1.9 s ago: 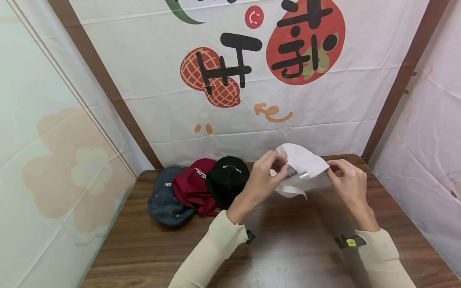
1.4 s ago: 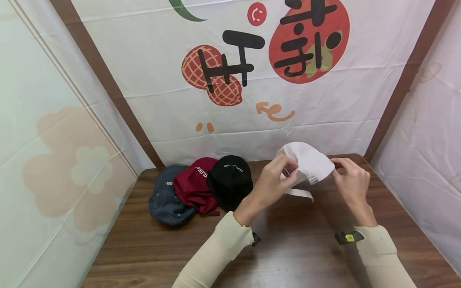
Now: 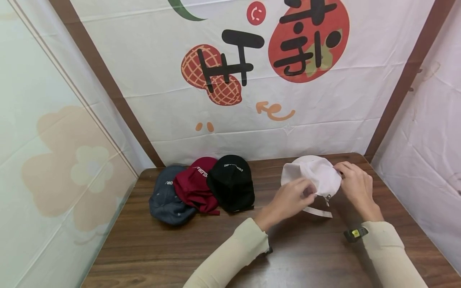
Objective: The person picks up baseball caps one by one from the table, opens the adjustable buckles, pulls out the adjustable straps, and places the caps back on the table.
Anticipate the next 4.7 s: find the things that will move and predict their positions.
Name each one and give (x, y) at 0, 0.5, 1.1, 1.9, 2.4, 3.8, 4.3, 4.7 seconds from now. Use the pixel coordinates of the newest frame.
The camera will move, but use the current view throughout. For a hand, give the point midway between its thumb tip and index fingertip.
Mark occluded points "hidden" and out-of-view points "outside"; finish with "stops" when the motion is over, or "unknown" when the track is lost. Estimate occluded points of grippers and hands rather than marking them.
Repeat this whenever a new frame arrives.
left hand: (303, 194) (308, 200) (308, 203) (305, 205) (299, 203) (263, 186) (248, 179) (236, 174)
right hand: (328, 169) (332, 176) (329, 180) (329, 182) (326, 179) (295, 171) (282, 172) (275, 173)

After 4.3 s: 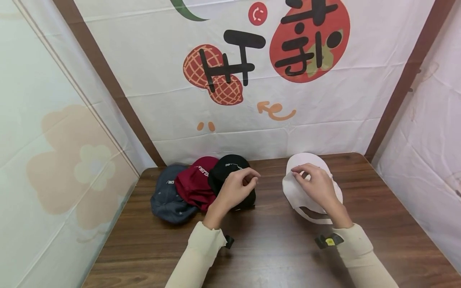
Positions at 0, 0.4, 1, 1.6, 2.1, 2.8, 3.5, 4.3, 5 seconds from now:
black baseball cap: (230, 180) (230, 180) (230, 180) (230, 180) (230, 180) (232, 184) (235, 186) (241, 193) (245, 193)
left hand: (249, 178) (237, 173) (223, 170) (214, 172) (211, 177) (213, 180) (214, 179) (221, 175) (222, 172)
right hand: (283, 172) (276, 173) (261, 179) (249, 183) (241, 184) (234, 185) (239, 184) (246, 178) (251, 178)

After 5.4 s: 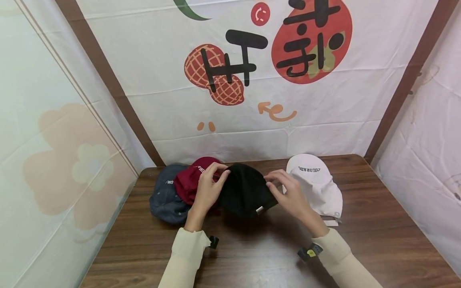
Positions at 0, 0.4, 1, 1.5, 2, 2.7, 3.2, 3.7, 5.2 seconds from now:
black baseball cap: (246, 190) (244, 186) (244, 183) (245, 183) (252, 190) (260, 203) (261, 206) (265, 212) (269, 223)
left hand: (220, 170) (218, 168) (216, 167) (218, 167) (224, 170) (232, 178) (234, 168) (250, 171) (254, 174)
right hand: (256, 181) (256, 195) (261, 183) (264, 180) (268, 173) (267, 170) (265, 170) (265, 172) (256, 178)

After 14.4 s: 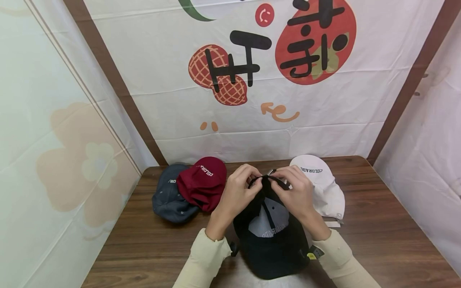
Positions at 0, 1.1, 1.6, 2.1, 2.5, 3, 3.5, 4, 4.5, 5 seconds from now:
black baseball cap: (270, 227) (274, 227) (275, 226) (275, 225) (276, 223) (275, 223) (275, 223) (273, 226) (271, 221) (266, 215)
left hand: (250, 177) (241, 178) (241, 175) (242, 176) (248, 181) (252, 184) (256, 182) (254, 181) (248, 173) (242, 168)
right hand: (263, 177) (270, 173) (272, 171) (272, 170) (272, 168) (270, 169) (268, 171) (264, 174) (265, 175) (265, 179)

